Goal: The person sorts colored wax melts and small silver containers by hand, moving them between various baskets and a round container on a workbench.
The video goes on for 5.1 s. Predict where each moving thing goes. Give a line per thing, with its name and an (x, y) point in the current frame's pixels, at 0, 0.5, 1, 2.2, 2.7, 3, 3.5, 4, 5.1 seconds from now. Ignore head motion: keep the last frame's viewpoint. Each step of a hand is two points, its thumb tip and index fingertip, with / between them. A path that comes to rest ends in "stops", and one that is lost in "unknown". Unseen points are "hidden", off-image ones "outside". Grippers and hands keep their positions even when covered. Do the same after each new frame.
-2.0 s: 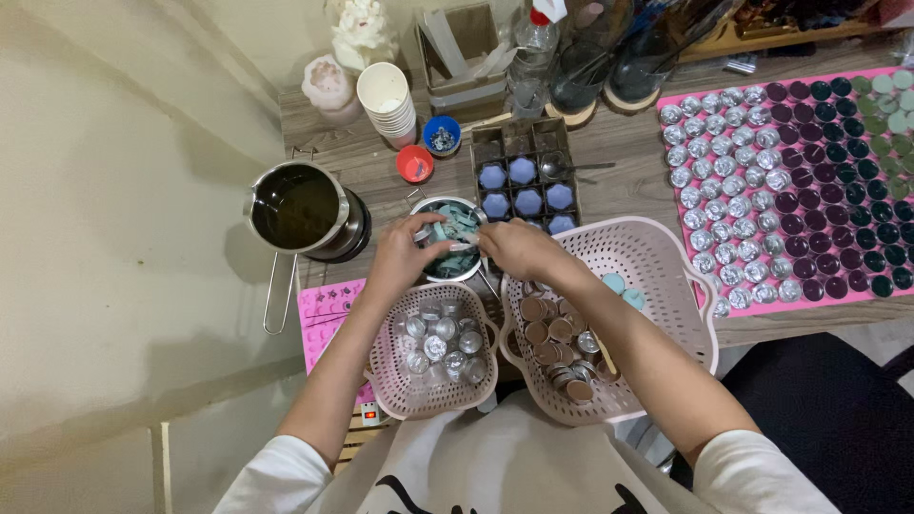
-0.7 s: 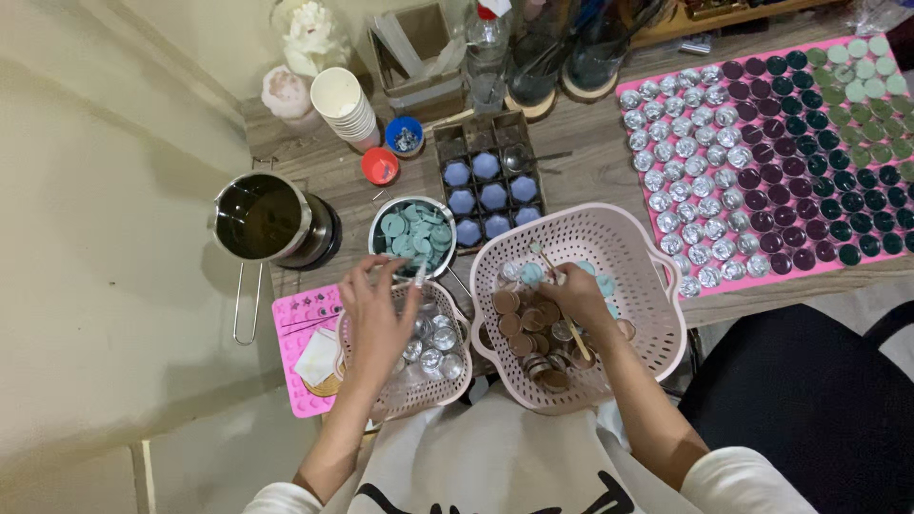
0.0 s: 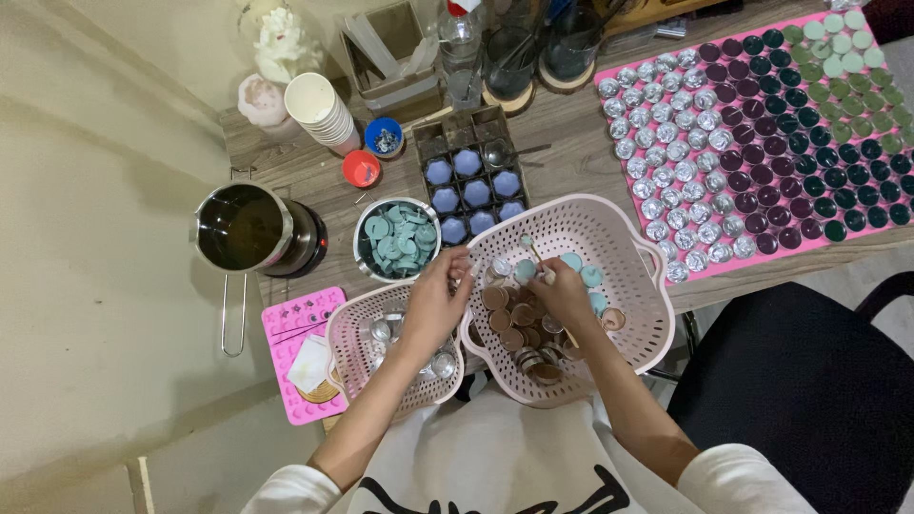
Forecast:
small white-handled knife: (536, 254) (454, 252) (404, 271) (399, 262) (412, 255) (408, 250) (411, 247) (410, 245) (419, 223)
teal wax disc: (524, 270) (439, 261) (377, 249) (388, 245) (395, 245) (393, 242) (397, 241) (386, 237) hidden
silver tealight cup: (524, 274) (441, 266) (380, 253) (388, 249) (394, 248) (392, 245) (392, 244) (383, 240) (371, 235)
left hand: (469, 279)/(463, 253) (421, 261)/(446, 256) (358, 241)/(380, 226) (374, 236)/(393, 227) (378, 240)/(393, 223) (380, 232)/(399, 225) (387, 238)/(390, 219) (372, 228)/(394, 219) (372, 230)/(382, 213)
right hand: (527, 281)/(540, 269) (447, 275)/(454, 256) (412, 274)/(417, 277) (408, 265)/(410, 279) (422, 258)/(421, 272) (415, 254)/(419, 256) (412, 249)/(420, 253) (411, 250)/(416, 249) (425, 237)/(431, 233)

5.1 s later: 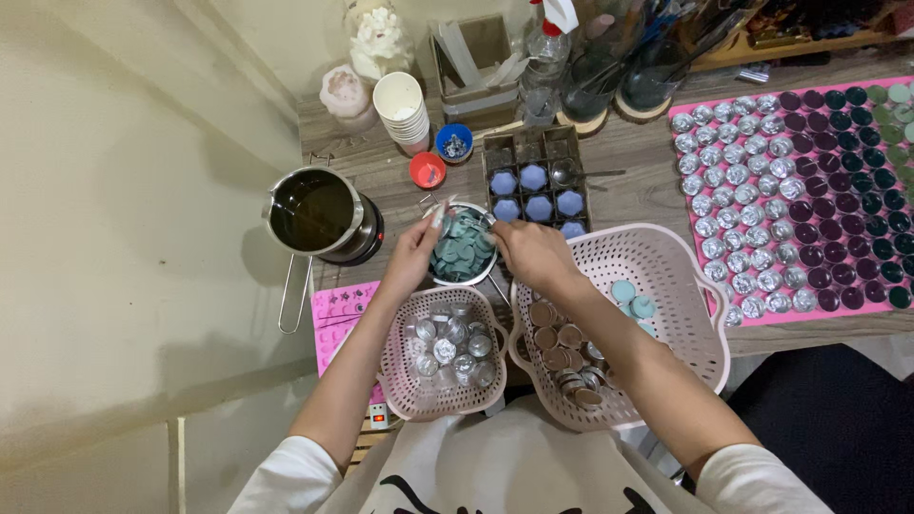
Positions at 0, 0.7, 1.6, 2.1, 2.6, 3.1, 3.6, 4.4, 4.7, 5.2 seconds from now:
small white-handled knife: (488, 223) (483, 237) (564, 226) (678, 276) (670, 279) (647, 284) (642, 285) (518, 274) (472, 267) (462, 265)
silver tealight cup: (436, 228) (421, 236) (437, 305) hidden hidden hidden hidden hidden hidden hidden
teal wax disc: hidden hidden hidden hidden hidden hidden hidden (471, 244) (451, 243) (442, 246)
silver tealight cup: hidden hidden hidden hidden hidden hidden hidden (470, 250) (450, 249) (440, 250)
left hand: (439, 224)/(448, 209) (440, 228)/(437, 223) (451, 313)/(451, 292) (557, 291)/(568, 279) (551, 300)/(549, 288) (548, 289)/(560, 267) (554, 294)/(548, 292) (452, 236)/(469, 241) (429, 242)/(450, 232) (435, 233)/(448, 234)
right hand: (493, 236)/(497, 234) (498, 253)/(482, 240) (575, 240)/(560, 241) (684, 292)/(665, 288) (679, 295)/(659, 294) (656, 295)/(637, 295) (652, 295)/(637, 296) (535, 289)/(528, 286) (480, 272)/(485, 284) (471, 267)/(472, 278)

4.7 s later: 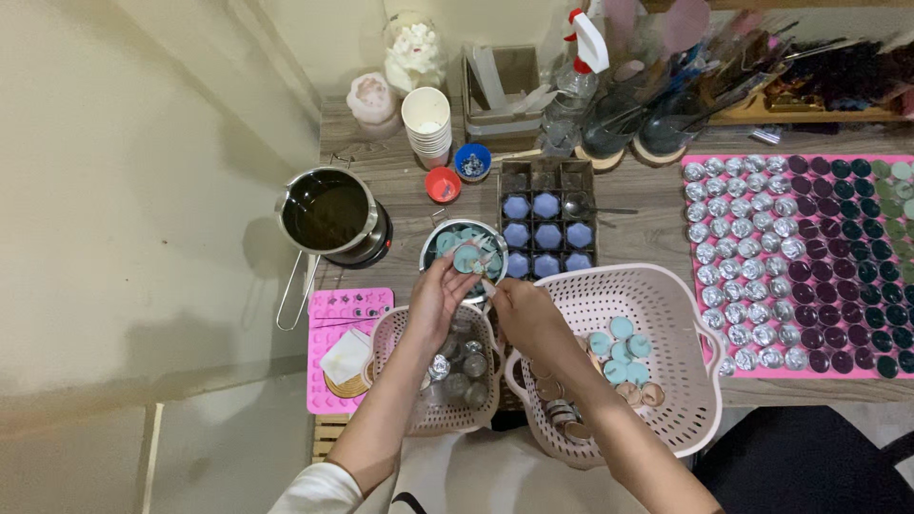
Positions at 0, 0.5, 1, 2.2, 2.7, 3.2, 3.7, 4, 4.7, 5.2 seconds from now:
small white-handled knife: (487, 284) (476, 281) (473, 279) (482, 274) (476, 273) (481, 272) (494, 260) (496, 264) (499, 273) (612, 304)
silver tealight cup: (466, 264) (455, 264) (459, 263) (465, 266) (461, 265) (452, 260) (444, 259) (453, 254) (457, 251) (451, 324)
left hand: (446, 254)/(466, 247) (453, 247)/(464, 249) (455, 249)/(467, 251) (468, 253)/(472, 246) (458, 246)/(469, 245) (445, 236)/(464, 257) (448, 251)/(452, 233) (442, 236)/(465, 248) (466, 260)/(454, 236) (452, 341)/(452, 303)
right hand: (495, 290)/(497, 302) (486, 284)/(484, 295) (477, 282)/(477, 299) (493, 278)/(496, 288) (491, 276)/(489, 285) (489, 277)/(489, 277) (499, 267)/(505, 270) (485, 274)/(482, 255) (501, 275)/(509, 261) (616, 316)/(618, 309)

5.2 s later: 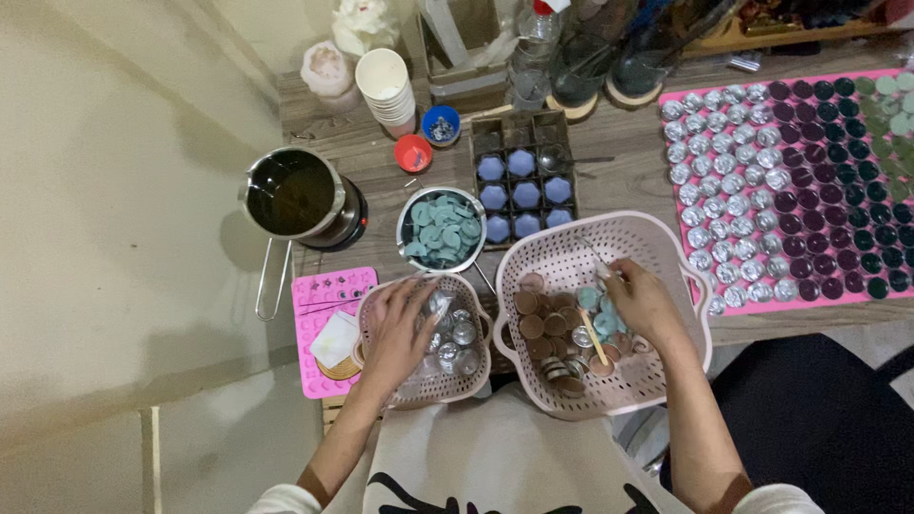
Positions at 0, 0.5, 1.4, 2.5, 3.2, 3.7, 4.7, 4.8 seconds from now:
small white-handled knife: (598, 264) (608, 276) (690, 319) (452, 271) (447, 269) (441, 259) (454, 250) (454, 251)
teal wax disc: hidden hidden hidden (430, 246) (435, 245) (434, 240) (442, 232) (443, 232)
left hand: (438, 320)/(433, 281) (483, 285)/(485, 277) (617, 286)/(612, 267) (413, 236)/(435, 228) (419, 231)/(443, 227) (419, 233)/(442, 227) (426, 217)/(447, 220) (426, 217)/(447, 221)
right hand: (603, 276)/(605, 268) (593, 304)/(615, 289) (681, 333)/(691, 316) (459, 275)/(462, 292) (452, 272)/(451, 293) (446, 263)/(447, 280) (460, 253)/(462, 261) (459, 252)/(461, 261)

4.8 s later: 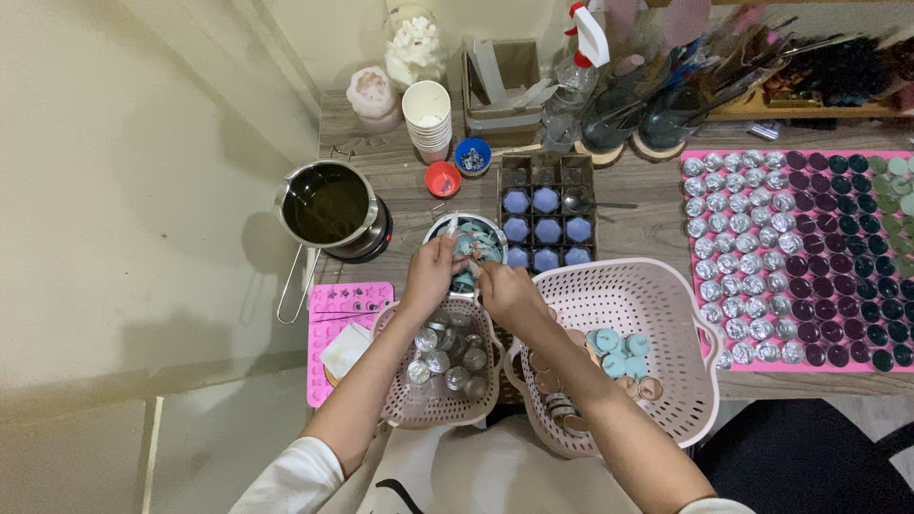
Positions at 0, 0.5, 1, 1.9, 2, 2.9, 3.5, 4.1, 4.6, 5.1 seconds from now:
teal wax disc: (464, 248) (461, 244) (464, 250) hidden hidden (458, 239) (466, 239) (458, 235) (443, 230) (452, 234)
silver tealight cup: (460, 254) (457, 251) (457, 251) hidden hidden (453, 243) (461, 243) (455, 240) (441, 234) (449, 238)
left hand: (450, 232)/(469, 239) (448, 229)/(465, 242) (458, 241)/(470, 232) (454, 226)/(453, 235) (452, 225)/(452, 239) (448, 224)/(467, 220) (454, 229)/(470, 225) (443, 228)/(460, 240) (430, 227)/(448, 230) (438, 223)/(457, 219)
right hand: (480, 268)/(480, 278) (480, 269)/(481, 274) (493, 265)/(491, 278) (498, 278)/(495, 268) (501, 278)/(496, 266) (477, 267)/(472, 285) (471, 257)/(465, 275) (481, 259)/(484, 262) (483, 258)/(489, 264) (470, 255)/(467, 275)

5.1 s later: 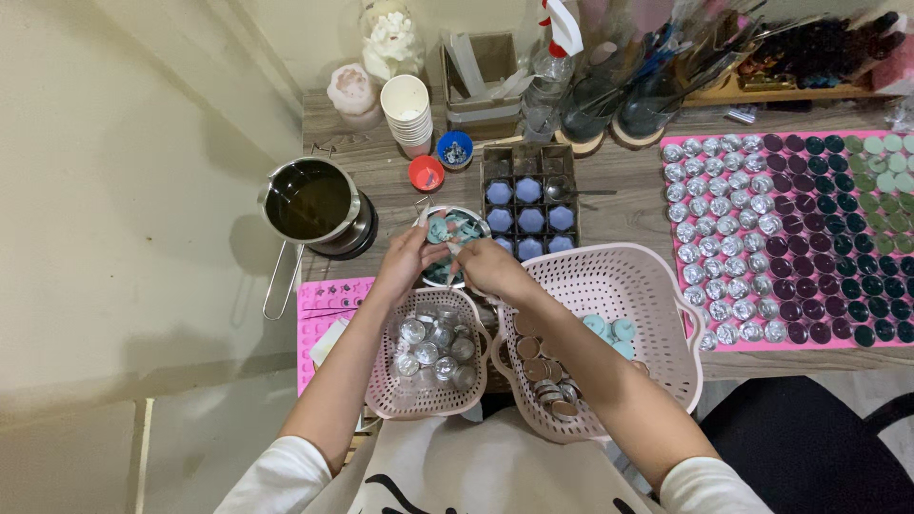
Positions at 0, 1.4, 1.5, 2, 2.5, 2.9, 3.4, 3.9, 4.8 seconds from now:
left hand: (423, 222)/(443, 217) (433, 224)/(452, 224) (432, 226)/(451, 218) (429, 226)/(442, 229) (420, 220)/(434, 235) (427, 222)/(435, 246) (433, 221)/(434, 247) (429, 218)/(433, 238) (427, 220)/(430, 227)
right hand: (457, 252)/(455, 272) (474, 261)/(473, 252) (468, 257)/(469, 259) (458, 256)/(461, 274) (453, 255)/(455, 262) (461, 261)/(464, 260) (478, 268)/(472, 254) (475, 258)/(483, 256) (461, 255)/(458, 242)

